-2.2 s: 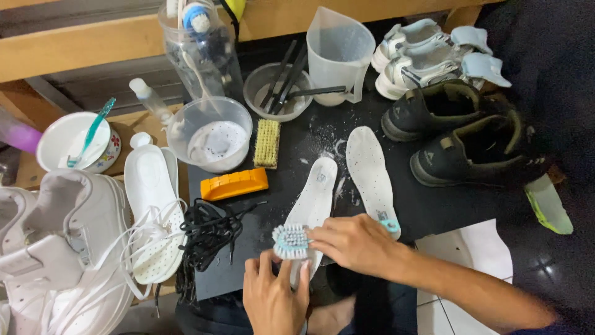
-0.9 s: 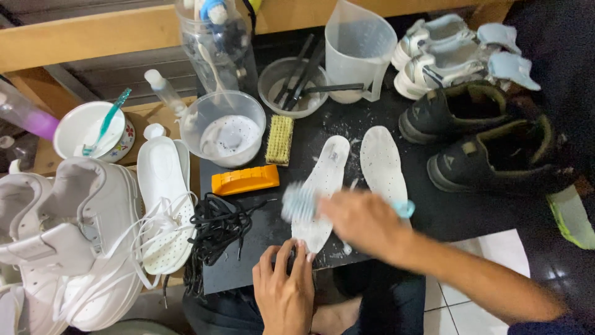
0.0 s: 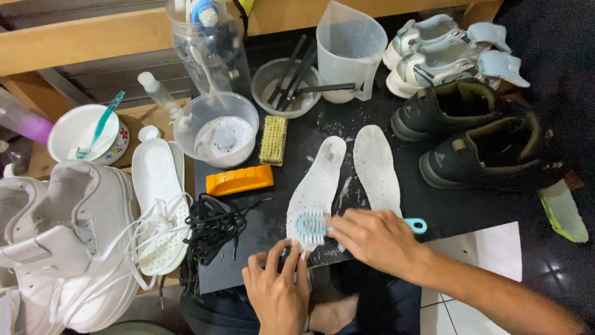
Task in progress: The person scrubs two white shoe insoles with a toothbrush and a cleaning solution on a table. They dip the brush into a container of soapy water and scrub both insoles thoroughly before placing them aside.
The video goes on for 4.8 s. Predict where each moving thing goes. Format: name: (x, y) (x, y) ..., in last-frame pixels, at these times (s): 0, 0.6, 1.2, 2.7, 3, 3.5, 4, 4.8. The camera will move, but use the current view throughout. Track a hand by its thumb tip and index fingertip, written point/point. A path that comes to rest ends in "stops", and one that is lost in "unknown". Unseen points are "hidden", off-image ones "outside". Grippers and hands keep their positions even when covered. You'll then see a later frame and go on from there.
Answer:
light blue scrub brush: (353, 226) (349, 238) (360, 203) (290, 124) (251, 118) (263, 114) (359, 167) (365, 167)
left hand: (302, 258)/(299, 246) (301, 264)/(298, 254) (318, 243)/(310, 223) (331, 228)/(318, 212) (333, 227)/(321, 212) (336, 227)/(321, 215) (334, 233)/(325, 209) (334, 234)/(323, 211)
right hand: (335, 232)/(332, 220) (338, 233)/(333, 225) (346, 206)/(340, 195) (281, 130)/(272, 115) (233, 124)/(237, 123) (251, 115)/(250, 114) (353, 175)/(348, 166) (350, 163)/(345, 153)

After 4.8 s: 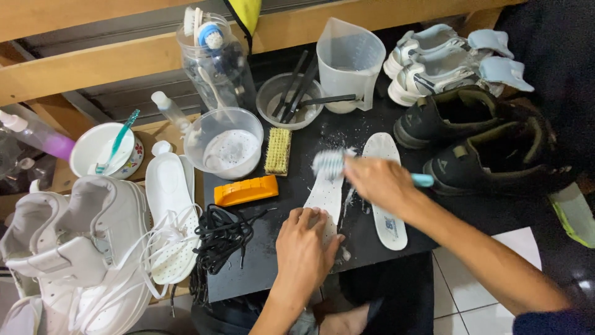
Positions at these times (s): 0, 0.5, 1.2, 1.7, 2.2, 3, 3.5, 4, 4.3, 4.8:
light blue scrub brush: (367, 171) (364, 174) (370, 163) (362, 172) (373, 187) (372, 194) (368, 202) (360, 203) (365, 197) (376, 206)
white shoe insole: (324, 200) (322, 202) (321, 197) (322, 201) (319, 203) (320, 210) stops
left hand: (337, 239)/(325, 216) (337, 238)/(324, 215) (334, 236)/(322, 214) (335, 238)/(324, 215) (334, 237)/(322, 215) (336, 236)/(326, 221) (335, 237)/(326, 224) (333, 246)/(324, 228) (328, 246)/(320, 228) (327, 249)/(320, 231)
right hand: (351, 168)/(346, 158) (345, 174)/(350, 173) (354, 159)/(352, 145) (347, 174)/(349, 172) (350, 188)/(356, 181) (352, 200)/(353, 194) (347, 213)/(352, 206) (342, 214)/(347, 204) (345, 203)/(344, 190) (351, 215)/(361, 207)

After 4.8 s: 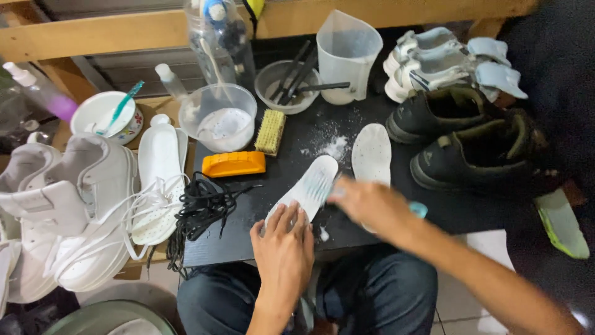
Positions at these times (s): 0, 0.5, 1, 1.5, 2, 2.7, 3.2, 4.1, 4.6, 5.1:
light blue scrub brush: (361, 197) (356, 204) (354, 198) (305, 134) (253, 106) stops
white shoe insole: (304, 195) (301, 196) (299, 195) (305, 206) (296, 204) (376, 172) (380, 173) (574, 215) (555, 204) (568, 183)
white shoe insole: (372, 167) (372, 167) (372, 167) (372, 167) (372, 167) (372, 167) (378, 173) (574, 215) (553, 205) (565, 184)
left hand: (307, 230)/(302, 212) (304, 230)/(301, 213) (301, 231)/(298, 215) (303, 244)/(294, 207) (293, 239)/(282, 203) (346, 217)/(336, 193) (373, 228)/(367, 201) (382, 259)/(383, 233) (375, 258)/(376, 230) (363, 254)/(363, 228)
right hand: (335, 201)/(345, 195) (329, 208)/(336, 199) (328, 203)/(332, 194) (282, 128)/(281, 118) (298, 204)/(276, 171) (368, 186)/(403, 174) (401, 201)/(397, 183) (588, 237)/outside (545, 234)/(585, 199) (559, 223)/(592, 197)

